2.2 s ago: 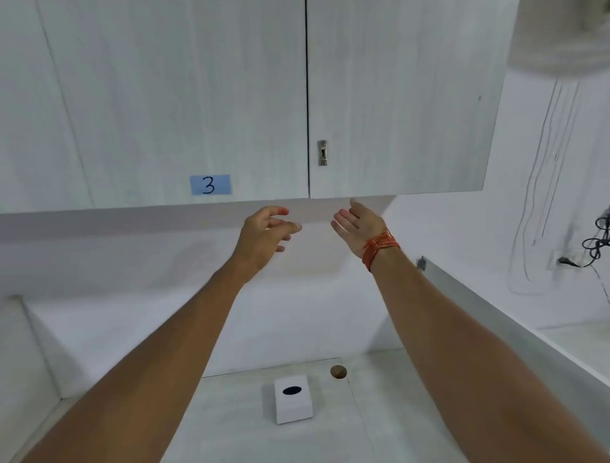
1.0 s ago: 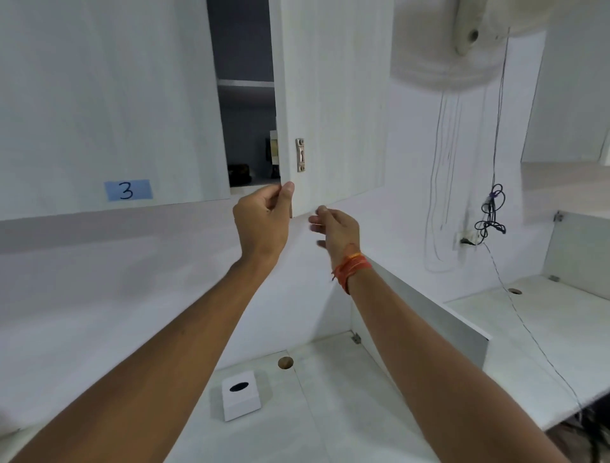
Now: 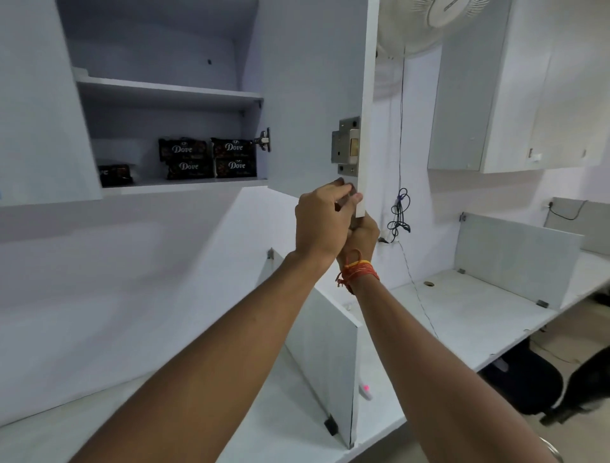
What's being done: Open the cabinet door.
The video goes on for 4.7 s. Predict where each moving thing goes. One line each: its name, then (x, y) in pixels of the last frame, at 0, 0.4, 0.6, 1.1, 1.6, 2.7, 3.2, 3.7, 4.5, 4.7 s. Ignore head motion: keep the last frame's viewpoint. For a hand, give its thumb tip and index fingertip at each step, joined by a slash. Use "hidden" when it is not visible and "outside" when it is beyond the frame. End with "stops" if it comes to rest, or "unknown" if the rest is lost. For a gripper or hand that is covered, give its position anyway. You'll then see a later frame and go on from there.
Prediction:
cabinet door with label 3 and slide bolt: (38, 105) (38, 105) (38, 105) (38, 105) (38, 105) outside outside outside outside outside
left hand: (359, 195)/(349, 182) (371, 192)/(360, 181) (335, 195)/(327, 187) (130, 196)/(127, 190) (37, 203)/(33, 196) (15, 192)/(0, 182) (9, 219)/outside outside unknown
right hand: (343, 217)/(336, 216) (351, 217)/(347, 215) (325, 220)/(331, 219) (172, 209)/(181, 211) (78, 200)/(93, 200) (98, 192)/(82, 185) (22, 211)/(7, 198) outside unknown

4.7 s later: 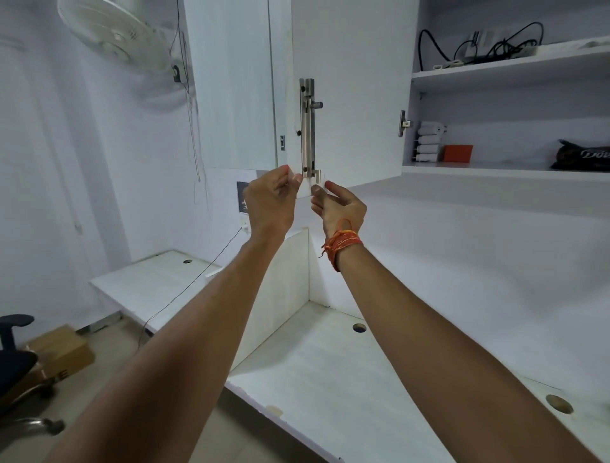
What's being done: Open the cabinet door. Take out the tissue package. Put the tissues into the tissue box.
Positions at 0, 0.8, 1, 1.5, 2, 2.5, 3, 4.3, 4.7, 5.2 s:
Dove plastic tissue package: (583, 157) (583, 157) (583, 157) (583, 157) (582, 159) (575, 200) (527, 337) (510, 408) (434, 374) (442, 360)
stack of white tissues: hidden hidden hidden hidden hidden (597, 184) (542, 318) (536, 399) (564, 432) (554, 444)
left hand: (299, 174)/(293, 190) (462, 183)/(463, 184) (542, 177)/(535, 176) (601, 173)/(587, 168) (574, 149)/(555, 153) (563, 218)/(541, 211) (502, 353)/(494, 337) (463, 420)/(472, 406) (411, 409)/(408, 395) (435, 402)/(427, 414)
right hand: (314, 189)/(324, 187) (508, 187)/(518, 178) (597, 187)/outside outside outside outside (554, 370)/(556, 373) (530, 420)/(535, 418) outside (552, 453)/outside

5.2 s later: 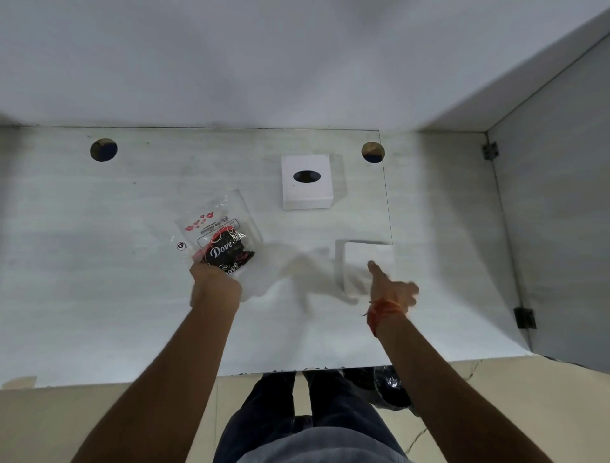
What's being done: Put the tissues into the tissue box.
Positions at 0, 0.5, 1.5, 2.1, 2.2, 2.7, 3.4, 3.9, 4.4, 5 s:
Dove plastic tissue package: (217, 239) (174, 232) stops
stack of white tissues: (368, 265) (391, 281) (391, 281) (391, 281) (391, 281) (391, 281) (391, 281) (391, 281) (391, 281) (386, 278)
white tissue box with oval slot: (307, 181) (305, 180) (325, 218) (326, 233) (325, 235) (335, 242) (333, 262) (314, 259) (314, 261) (317, 263)
gray square tissue box base: hidden hidden (306, 220) (306, 236) (306, 238) (299, 251) (246, 256) stops
left hand: (239, 257)/(235, 265) (299, 229)/(303, 231) (304, 207)/(316, 220) (310, 228)/(317, 233) (310, 230)/(317, 235) (293, 246)/(302, 244) (230, 264)/(231, 258) (247, 265)/(226, 263) (288, 273)/(286, 269) (296, 284)/(291, 274)
right hand: (364, 257)/(394, 268) (307, 208)/(311, 182) (322, 241)/(335, 208) (321, 261)/(328, 221) (324, 249)/(325, 224) (340, 234)/(339, 244) (353, 254)/(342, 259) (335, 259)/(333, 267) (351, 267)/(355, 262) (370, 276)/(381, 276)

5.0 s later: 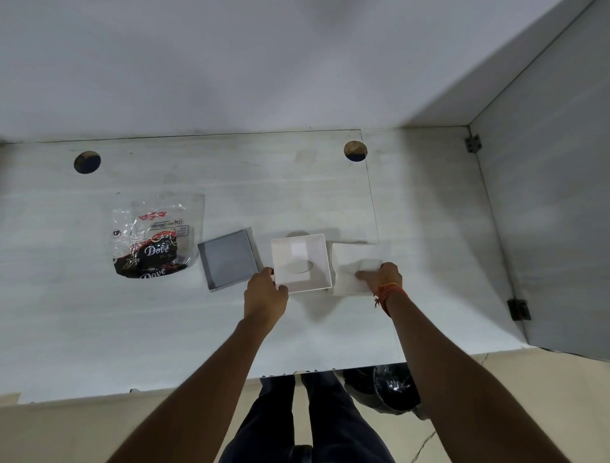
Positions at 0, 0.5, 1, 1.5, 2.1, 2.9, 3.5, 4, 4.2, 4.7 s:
stack of white tissues: (356, 268) (375, 254) (297, 272) (295, 267) (293, 263) (291, 265) stops
white tissue box with oval slot: (301, 263) (293, 273) stops
gray square tissue box base: (230, 259) (230, 259) (230, 259) (230, 259) (230, 259) (230, 259) (230, 259) (230, 259) (228, 256) (238, 232)
left hand: (280, 286)/(276, 275) (280, 257)/(261, 246) (282, 264)/(280, 268) (272, 266)/(275, 257) (269, 265)/(268, 252) (282, 279)/(279, 256) (290, 288)/(280, 248) (267, 275)/(262, 255) (250, 288)/(246, 275) (233, 247)/(232, 239)
right hand: (357, 275)/(369, 274) (374, 258)/(375, 249) (315, 260)/(323, 252) (325, 258)/(330, 256) (319, 263)/(326, 252) (318, 269)/(314, 258) (304, 291)/(308, 266) (303, 272)/(306, 258) (307, 265)/(309, 253) (308, 250)/(310, 234)

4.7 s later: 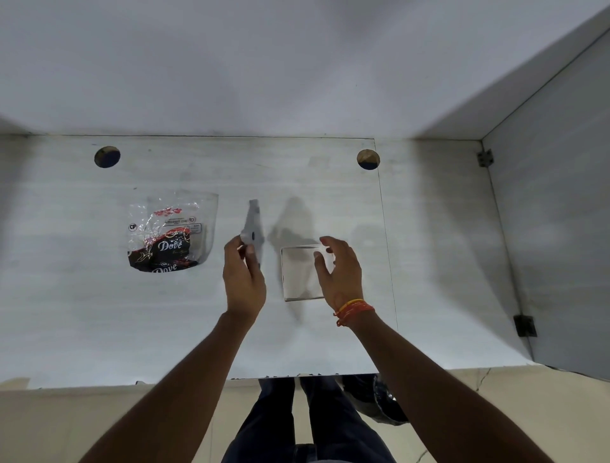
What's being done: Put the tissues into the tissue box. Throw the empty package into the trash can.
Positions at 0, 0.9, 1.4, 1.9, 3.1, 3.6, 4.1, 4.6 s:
white tissue box with oval slot: (305, 273) (305, 273) (310, 281) (312, 278) (312, 218) (309, 178) stops
gray square tissue box base: (252, 232) (309, 271) (310, 273) (311, 271) hidden hidden hidden hidden
left hand: (247, 247)/(246, 238) (283, 252)/(286, 265) (279, 263)/(283, 268) (271, 247)/(291, 275) (296, 215)/(298, 217) (285, 186)/(296, 183) (214, 228)/(208, 242) (198, 240)/(203, 238)
right hand: (319, 254)/(321, 239) (331, 254)/(332, 258) (330, 255)/(336, 257) (335, 257)/(332, 254) (328, 216)/(334, 214) (323, 182)/(325, 180) (314, 210)/(326, 211) (290, 250)/(296, 251)

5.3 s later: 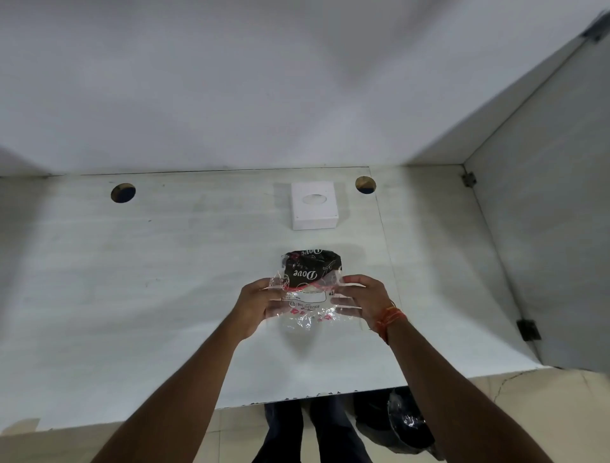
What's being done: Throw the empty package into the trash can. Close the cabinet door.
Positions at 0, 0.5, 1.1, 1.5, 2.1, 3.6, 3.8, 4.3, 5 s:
Dove plastic tissue package: (310, 284) (354, 314) (390, 382) (410, 442) outside (402, 409) (402, 409) (402, 409) hidden
left hand: (286, 298)/(289, 293) (324, 339)/(330, 334) (385, 414)/(376, 400) outside outside (415, 432)/(415, 424) (419, 453)/(419, 444) outside unknown
right hand: (342, 297)/(343, 289) (406, 325)/(396, 337) (421, 420)/(422, 398) outside outside outside/(433, 436) outside/(428, 455) outside unknown

